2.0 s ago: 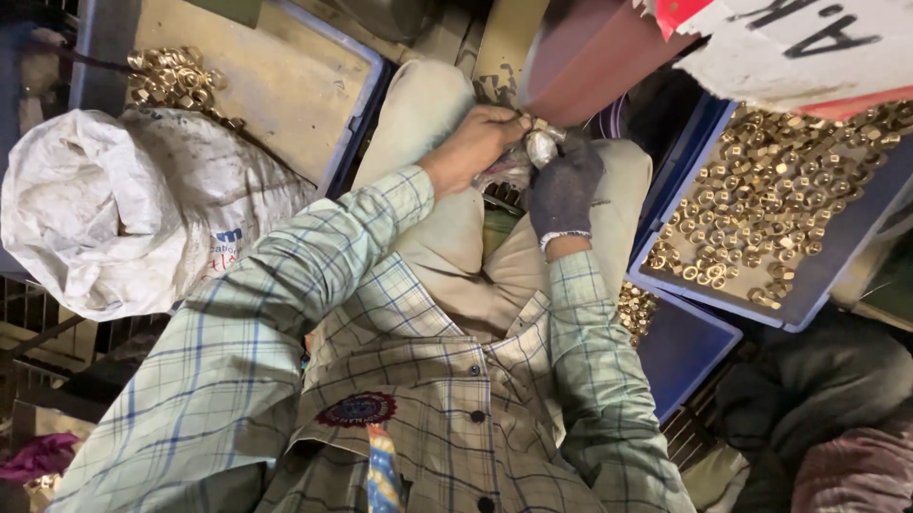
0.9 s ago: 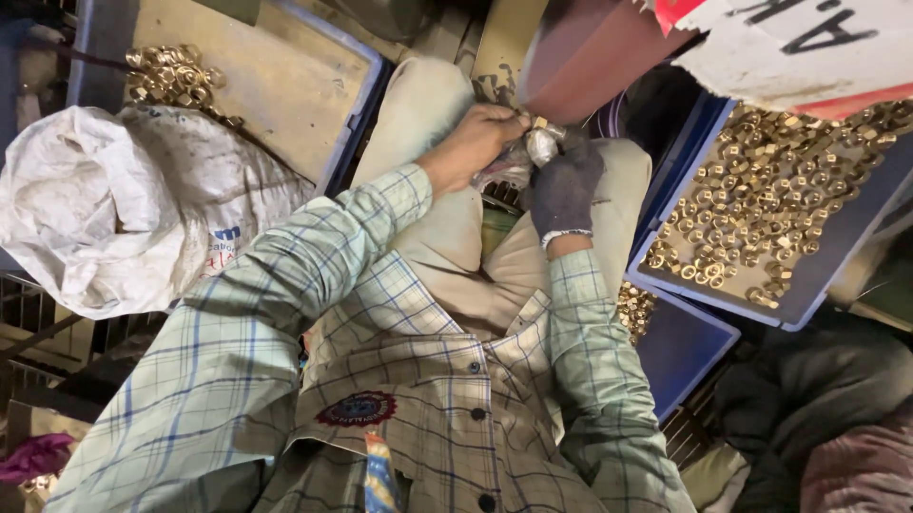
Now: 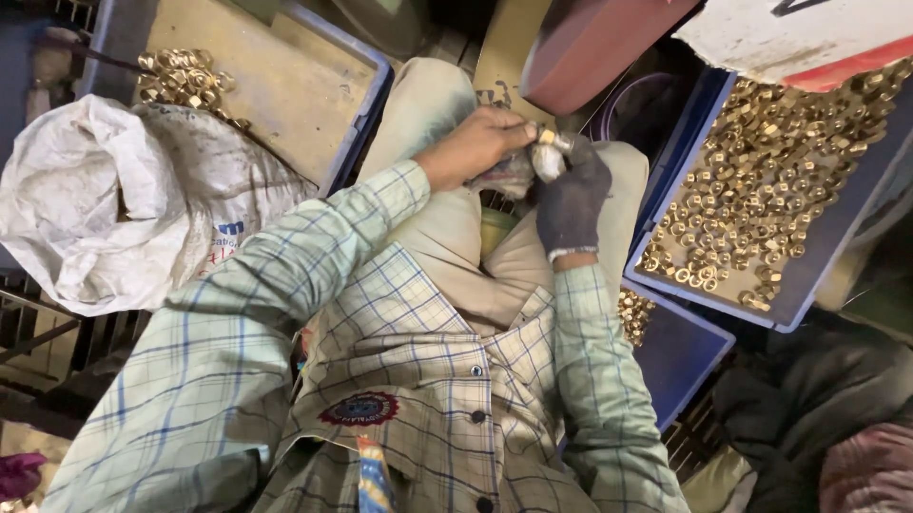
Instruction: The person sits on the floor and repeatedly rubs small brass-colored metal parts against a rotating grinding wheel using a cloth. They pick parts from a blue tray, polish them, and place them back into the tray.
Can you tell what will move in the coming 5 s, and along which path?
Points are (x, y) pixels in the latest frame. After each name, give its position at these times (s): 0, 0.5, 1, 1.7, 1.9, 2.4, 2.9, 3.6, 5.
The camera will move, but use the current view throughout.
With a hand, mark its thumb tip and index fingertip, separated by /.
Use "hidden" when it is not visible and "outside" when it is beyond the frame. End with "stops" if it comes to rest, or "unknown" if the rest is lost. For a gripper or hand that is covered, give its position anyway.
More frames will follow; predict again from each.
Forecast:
dirty gray cloth: (506, 174) (500, 169) (503, 198) (502, 168) (507, 170) (506, 173) (504, 165) (530, 213) (499, 229)
brass hex nut: (546, 137) (530, 126) (552, 164) (532, 124) (545, 130) (547, 135) (533, 119) (642, 290) hidden
left hand: (532, 129)/(534, 150) (521, 122)/(528, 137) (535, 157)/(535, 172) (523, 120)/(530, 135) (532, 124)/(536, 131) (533, 129)/(530, 152) (525, 118)/(532, 134) (552, 183)/(556, 172) (530, 202)/(547, 191)
right hand: (550, 150)/(550, 134) (547, 146)/(537, 140) (553, 171)/(550, 157) (540, 142)/(535, 139) (552, 144)/(545, 127) (552, 150)/(550, 136) (552, 132)/(536, 123) (640, 302)/(651, 290) (572, 228)/(580, 199)

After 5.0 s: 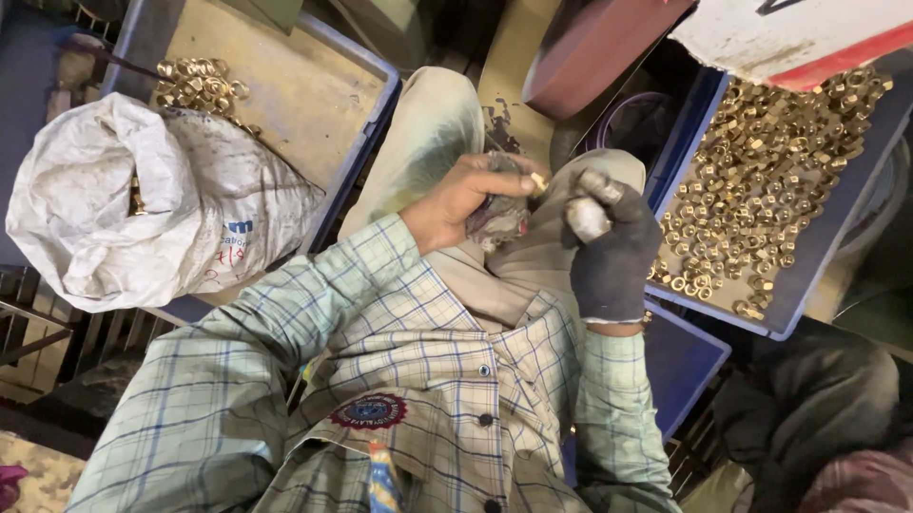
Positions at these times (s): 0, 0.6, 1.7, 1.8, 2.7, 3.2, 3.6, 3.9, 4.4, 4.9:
dirty gray cloth: (498, 211) (514, 189) (506, 161) (505, 162) (503, 163) (509, 161) (508, 179) (507, 165) stops
brass hex nut: (538, 182) (567, 180) (536, 120) (536, 118) (540, 120) (545, 120) (553, 143) (543, 120) (548, 126) (551, 134)
left hand: (528, 183)/(545, 175) (519, 148)/(530, 175) (527, 114)/(534, 131) (528, 113)/(535, 128) (530, 115)/(535, 133) (535, 114)/(538, 127) (537, 140)/(541, 158) (528, 120)/(531, 138) (533, 124)/(537, 131) (537, 126)/(536, 147)
right hand: (568, 207)/(576, 179) (573, 190)/(563, 167) (554, 142)/(538, 122) (550, 140)/(535, 121) (550, 138)/(542, 124) (545, 131)/(542, 116) (549, 156)/(550, 141) (554, 142)/(551, 127) (549, 136)/(545, 123) (558, 142)/(550, 130)

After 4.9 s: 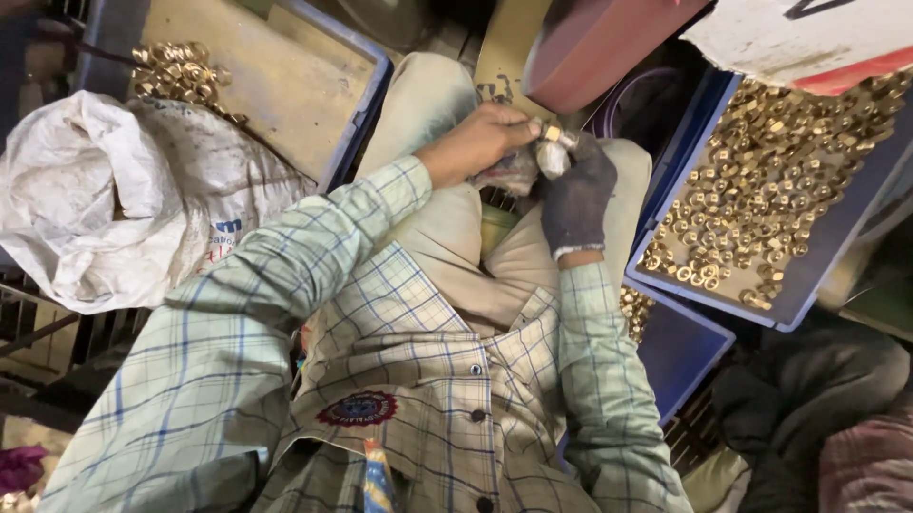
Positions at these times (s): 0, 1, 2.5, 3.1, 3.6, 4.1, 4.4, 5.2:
dirty gray cloth: (509, 171) (507, 193) (505, 165) (513, 166) (540, 222) (529, 209) (531, 212) (516, 208)
brass hex nut: (552, 134) (557, 159) (542, 120) (553, 128) (649, 258) hidden hidden hidden
brass hex nut: hidden hidden hidden hidden hidden (662, 256) (581, 206) (565, 196)
left hand: (537, 125)/(536, 147) (543, 151)/(546, 163) (532, 117)/(529, 139) (539, 125)/(549, 129) (563, 194)/(568, 183) (554, 185)/(551, 182) (552, 194)/(553, 189) (537, 177)/(544, 187)
right hand: (559, 144)/(551, 131) (550, 171)/(558, 157) (554, 140)/(544, 124) (557, 139)/(556, 123) (637, 277)/(648, 258) (670, 258)/(678, 231) (568, 225)/(598, 187) (555, 206)/(561, 186)

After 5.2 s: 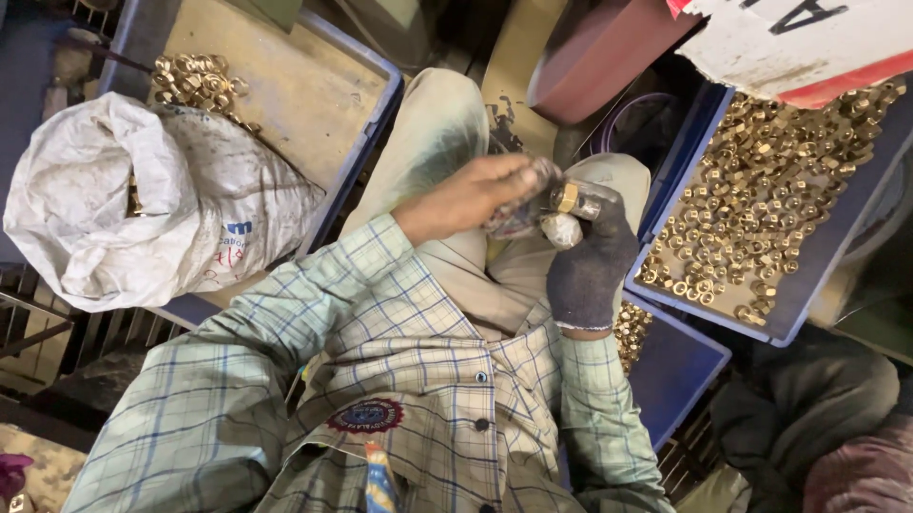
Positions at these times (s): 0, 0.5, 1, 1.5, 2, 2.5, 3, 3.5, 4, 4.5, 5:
dirty gray cloth: (519, 209) (513, 187) (510, 166) (520, 167) (514, 168) (509, 167) (515, 190) (509, 169) (525, 186) (511, 166) (511, 171)
brass hex nut: (568, 198) (557, 154) (546, 126) (559, 139) (552, 125) (541, 125) (562, 154) (541, 125) (565, 168) (547, 122) (547, 128)
left hand: (541, 180)/(547, 190) (541, 151)/(543, 161) (536, 120)/(542, 137) (542, 133)/(548, 132) (539, 122)/(542, 145) (533, 117)/(541, 134) (545, 150)/(548, 168) (531, 121)/(538, 137) (546, 158)/(547, 156) (536, 120)/(541, 140) (537, 121)/(542, 137)
right hand: (558, 207)/(564, 188) (559, 167)/(559, 155) (547, 149)/(543, 132) (571, 148)/(563, 137) (565, 144)/(552, 129) (566, 138)/(545, 126) (556, 165)/(560, 151) (560, 142)/(549, 129) (558, 175)/(568, 155) (549, 138)/(550, 130) (549, 139)/(545, 124)

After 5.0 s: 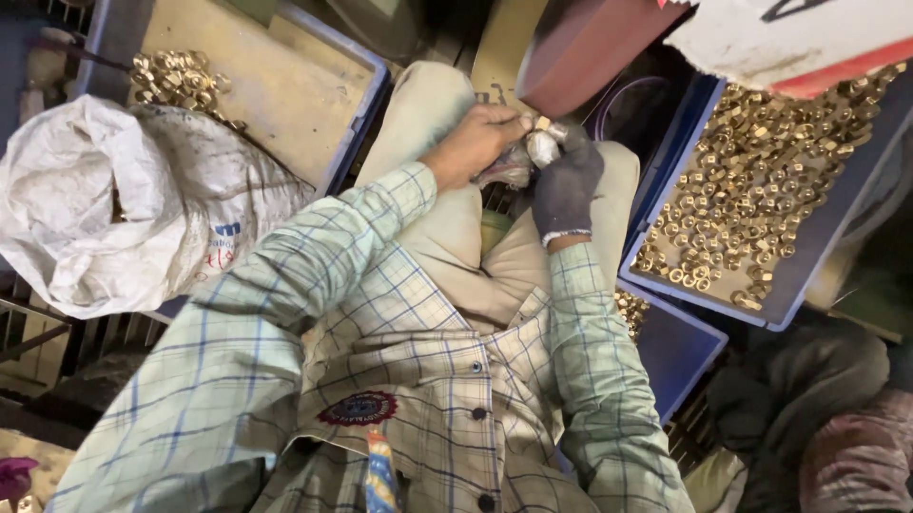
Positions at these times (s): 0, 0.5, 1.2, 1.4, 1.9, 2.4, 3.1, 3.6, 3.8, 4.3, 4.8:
dirty gray cloth: (506, 168) (504, 181) (506, 165) (519, 175) (504, 163) (506, 163) (491, 139) (492, 109) (498, 105) (499, 110) (493, 116)
brass hex nut: (542, 124) (546, 146) (540, 121) (556, 152) (540, 118) (540, 120) hidden hidden hidden hidden hidden
left hand: (532, 117)/(537, 132) (535, 137)/(536, 159) (530, 111)/(536, 130) (535, 142)/(539, 139) (529, 115)/(533, 135) (529, 114)/(536, 132) (498, 104)/(495, 120) (484, 67)/(494, 83) (489, 67)/(500, 83) (492, 70)/(498, 87) (490, 71)/(492, 94)
right hand: (545, 135)/(540, 120) (554, 155)/(547, 143) (546, 133)/(540, 117) (557, 160)/(560, 144) (545, 136)/(543, 122) (553, 131)/(541, 115) (675, 338)/(685, 336) (670, 259)/(688, 252) (673, 251)/(684, 250) (678, 248)/(683, 248) (671, 249)/(671, 249)

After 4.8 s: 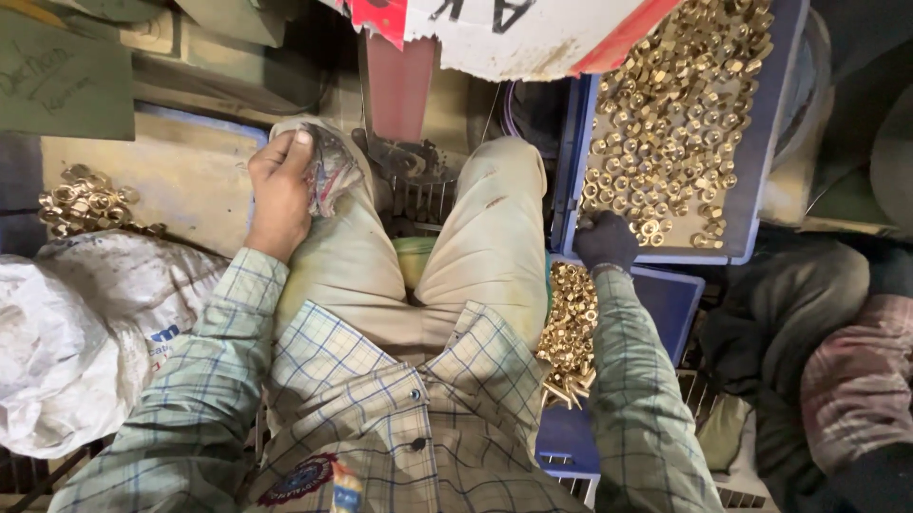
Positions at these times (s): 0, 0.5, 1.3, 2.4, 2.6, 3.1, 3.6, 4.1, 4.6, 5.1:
dirty gray cloth: (331, 168) (333, 168) (332, 167) (335, 168) (336, 168) (431, 203) (364, 253) (346, 254) (405, 261) (363, 230)
handful of brass nuts: hidden hidden hidden hidden hidden (534, 227) (400, 283) (390, 290) (395, 275) (399, 262)
left hand: (306, 131)/(321, 149) (308, 134)/(323, 148) (308, 130)/(322, 151) (310, 135)/(328, 144) (310, 134)/(327, 144) (454, 231)/(451, 178) (390, 263)/(390, 238) (364, 262)/(378, 236) (424, 288)/(432, 253) (367, 216)/(375, 201)
right hand: (587, 216)/(591, 215) (586, 215)/(598, 214) (565, 202)/(577, 212) (607, 185)/(603, 192) (647, 186)/(628, 189) (593, 194)/(555, 198) (399, 240)/(380, 219) (356, 299)/(351, 250) (355, 297)/(365, 236) (362, 282)/(367, 230)

